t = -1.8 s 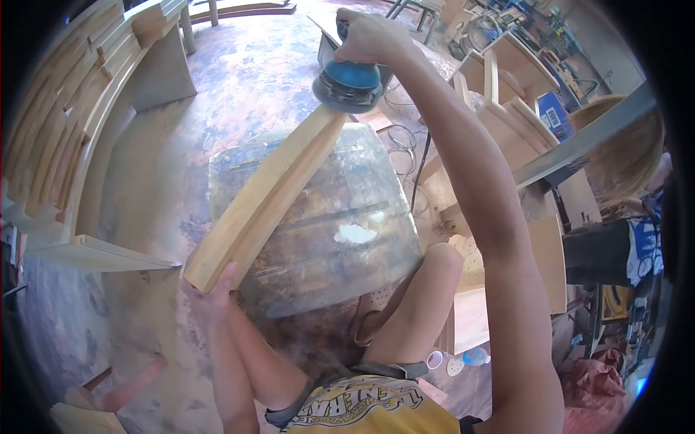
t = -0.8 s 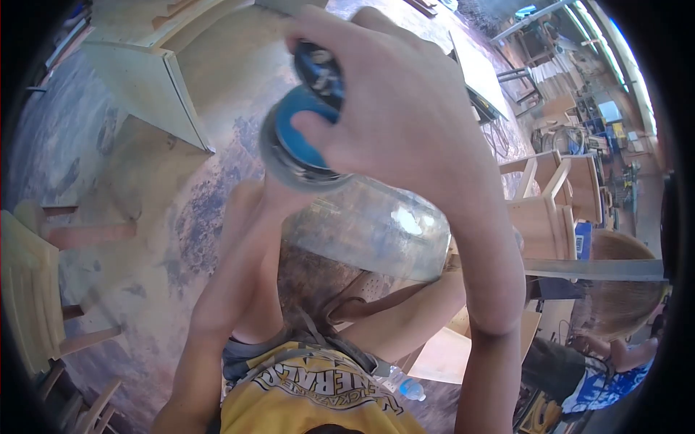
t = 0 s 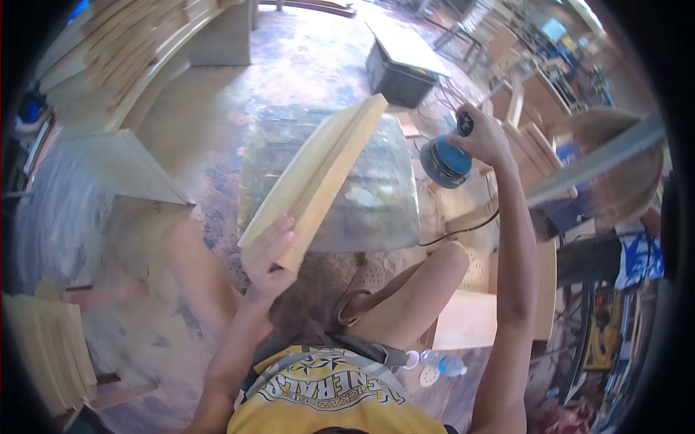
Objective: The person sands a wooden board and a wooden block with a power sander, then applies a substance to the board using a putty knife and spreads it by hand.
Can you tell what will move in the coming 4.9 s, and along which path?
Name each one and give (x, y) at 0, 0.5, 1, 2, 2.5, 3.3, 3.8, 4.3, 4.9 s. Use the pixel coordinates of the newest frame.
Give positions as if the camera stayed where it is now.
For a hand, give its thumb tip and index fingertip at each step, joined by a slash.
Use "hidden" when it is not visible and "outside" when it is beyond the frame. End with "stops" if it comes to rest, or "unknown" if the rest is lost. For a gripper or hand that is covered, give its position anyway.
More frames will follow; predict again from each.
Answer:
blue power sander: (447, 158) (424, 163) (382, 145) (359, 178) (398, 210) (392, 160) (424, 166) (377, 140) (366, 121)
curved wooden board: (315, 179) (346, 199) (344, 205) (329, 205) (346, 205) (313, 228) (334, 241) (317, 225) (317, 225)
wide metal putty knife: hidden hidden hidden hidden hidden hidden (415, 400) (380, 393) (354, 400)
left hand: (293, 247)/(292, 226) (351, 290)/(375, 259) (348, 200)/(338, 167) (310, 255)/(303, 227) (277, 273)/(272, 261) (286, 296)/(284, 285) (366, 239)/(366, 224) (400, 112)/(387, 115) (389, 89)/(377, 85)
right hand: (449, 136)/(458, 112) (420, 144)/(428, 119) (382, 124)/(389, 103) (363, 165)/(371, 135) (406, 199)/(415, 171) (392, 151)/(403, 123) (411, 188)/(420, 172) (373, 394)/(377, 394) (353, 408)/(350, 407)

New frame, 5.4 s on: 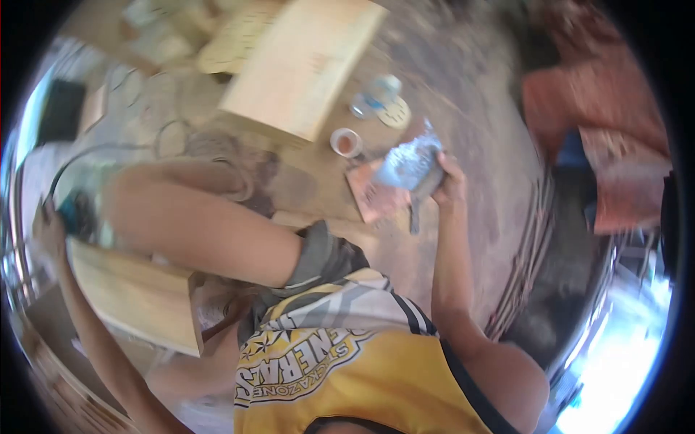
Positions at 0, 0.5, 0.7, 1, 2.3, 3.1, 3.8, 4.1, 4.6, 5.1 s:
blue power sander: (76, 214) (70, 227) (66, 228) (62, 234) (65, 263) stops
curved wooden board: (132, 295) (132, 295) (132, 295) (132, 295) (132, 299) (134, 299) (141, 303) (140, 306) (141, 317) (141, 313)
wide metal putty knife: (413, 165) (101, 282) (83, 328) (68, 330) (99, 373) (109, 376) (130, 393) (139, 402) (164, 395) (168, 403)
left hand: (49, 199)/(42, 196) (58, 227)/(40, 207) (60, 232)/(41, 207) (55, 237)/(37, 213) (173, 337)/(169, 325) (173, 338)/(170, 326) (195, 350)/(180, 325) (195, 352)/(179, 326) (195, 372)/(175, 331) (197, 366)/(177, 331)
right hand: (437, 156)/(427, 142) (150, 201)/(133, 170) (119, 249)/(103, 212) (83, 257)/(74, 202) (85, 325)/(88, 322) (96, 325)/(100, 322) (122, 333)/(121, 335) (143, 343)/(137, 346) (195, 355)/(172, 357) (198, 367)/(176, 369)

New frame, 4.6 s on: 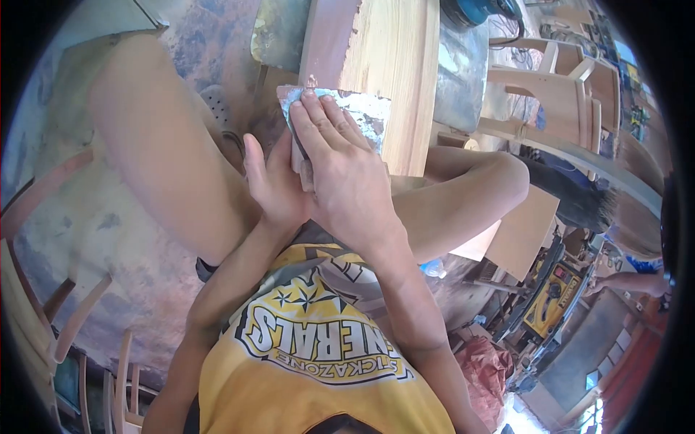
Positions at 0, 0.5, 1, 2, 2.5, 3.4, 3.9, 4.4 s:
curved wooden board: (371, 65) (386, 72) (372, 28) (361, 54) (362, 57) (379, 116) (391, 104) (386, 36)
wide metal putty knife: (337, 119) (363, 161) outside outside (337, 80) (354, 190) (405, 194) outside
left hand: (233, 132)/(314, 105) (238, 132)/(313, 109) (324, 179)/(296, 116) (333, 172)/(318, 136) (333, 166)/(321, 133) (225, 144)/(318, 138) (232, 143)/(313, 135) (317, 178)/(295, 119)
right hand: (308, 159)/(303, 103) (367, 214)/(349, 153) outside (403, 5)/outside (382, 103)/(333, 75) (331, 231)/(324, 182) (403, 236)/(399, 183) (484, 56)/outside

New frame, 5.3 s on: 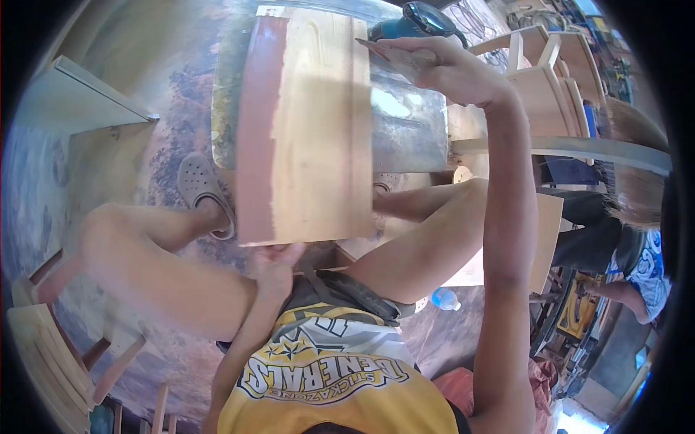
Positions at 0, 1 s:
curved wooden board: (306, 125) (250, 143)
wide metal putty knife: (389, 55) (351, 141)
left hand: (301, 243)/(287, 218) (275, 256)/(272, 216)
right hand: (413, 70)/(384, 44) (355, 161)/(363, 116)

